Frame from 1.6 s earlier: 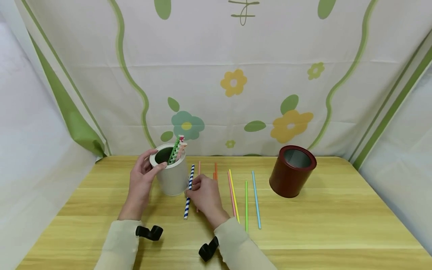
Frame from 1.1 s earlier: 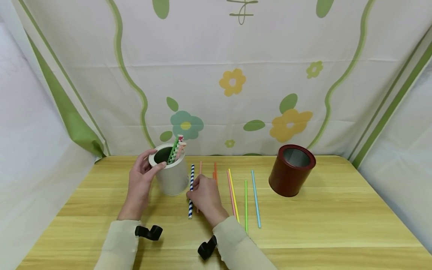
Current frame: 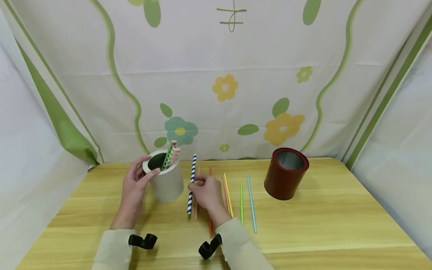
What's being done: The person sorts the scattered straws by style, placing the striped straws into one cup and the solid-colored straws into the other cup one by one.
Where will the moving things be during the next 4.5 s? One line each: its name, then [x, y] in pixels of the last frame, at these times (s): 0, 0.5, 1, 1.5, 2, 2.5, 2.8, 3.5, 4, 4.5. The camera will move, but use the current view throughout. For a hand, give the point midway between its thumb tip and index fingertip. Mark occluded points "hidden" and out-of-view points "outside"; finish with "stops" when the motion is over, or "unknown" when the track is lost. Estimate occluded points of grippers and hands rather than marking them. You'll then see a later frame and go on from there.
blue and white striped straw: [192, 184] [197, 169] [202, 160] [201, 147] [187, 145] [178, 150] [177, 151] [172, 157] stops
right hand: [190, 185] [195, 171] [201, 163] [196, 152] [182, 150] [173, 157] [172, 158] [170, 160] [180, 162] [205, 169]

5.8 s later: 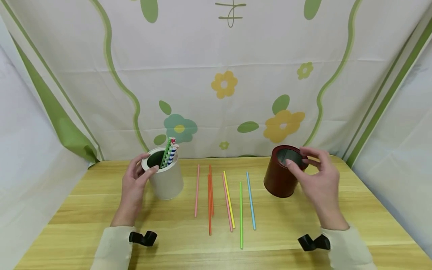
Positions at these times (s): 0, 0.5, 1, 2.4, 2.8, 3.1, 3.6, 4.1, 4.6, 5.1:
pink straw: [227, 202] [227, 202] [227, 202] [227, 202] [227, 202] [227, 202] [227, 202] [228, 203] [227, 199] [235, 181]
left hand: [151, 159] [150, 159] [150, 159] [219, 172] [229, 183] [227, 184] [225, 190] [226, 193] [227, 185] [232, 164]

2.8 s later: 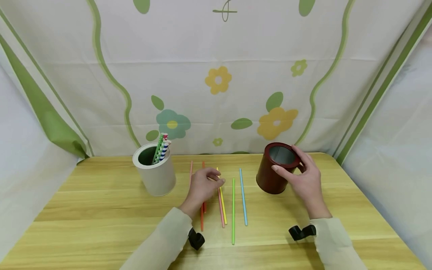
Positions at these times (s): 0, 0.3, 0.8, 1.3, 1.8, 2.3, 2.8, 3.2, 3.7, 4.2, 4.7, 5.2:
pink straw: [220, 200] [220, 200] [219, 199] [219, 201] [218, 197] [224, 178] [229, 157] [233, 150] [242, 138] [255, 135] [264, 147] [268, 151]
left hand: [222, 180] [220, 181] [218, 187] [219, 190] [220, 182] [225, 161] [226, 146] [228, 141] [237, 129] [252, 127] [265, 143] [270, 149]

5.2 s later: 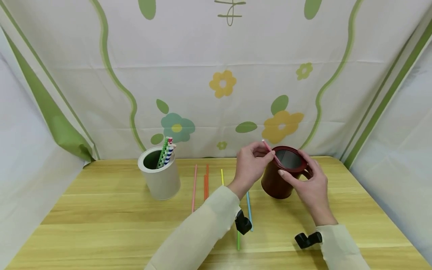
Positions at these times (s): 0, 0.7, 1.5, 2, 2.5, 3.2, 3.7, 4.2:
pink straw: [194, 189] [194, 189] [194, 189] [194, 189] [194, 189] [198, 189] [202, 189] [204, 188]
left hand: [275, 152] [276, 152] [257, 154] [223, 167] [203, 184] [197, 185] [198, 186] [201, 188]

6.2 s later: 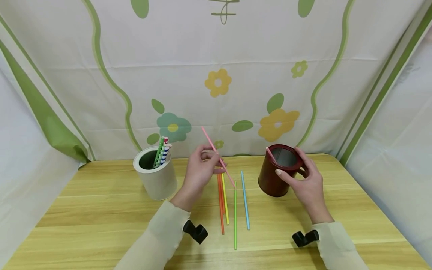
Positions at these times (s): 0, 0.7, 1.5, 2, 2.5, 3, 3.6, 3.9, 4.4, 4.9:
pink straw: [218, 157] [237, 144] [258, 144] [266, 150] [268, 152] [268, 156] [270, 157] [275, 159] [272, 156] [271, 153]
left hand: [218, 151] [237, 140] [261, 144] [272, 154] [275, 155] [274, 151] [274, 151] [278, 153] [278, 155] [245, 159]

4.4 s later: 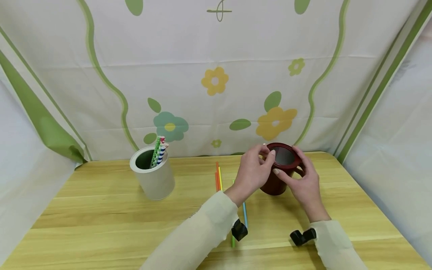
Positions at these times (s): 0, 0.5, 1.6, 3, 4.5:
orange straw: [218, 176] [218, 176] [217, 185] [212, 184] [218, 158]
left hand: [276, 153] [242, 158] [217, 185] [212, 181] [218, 158]

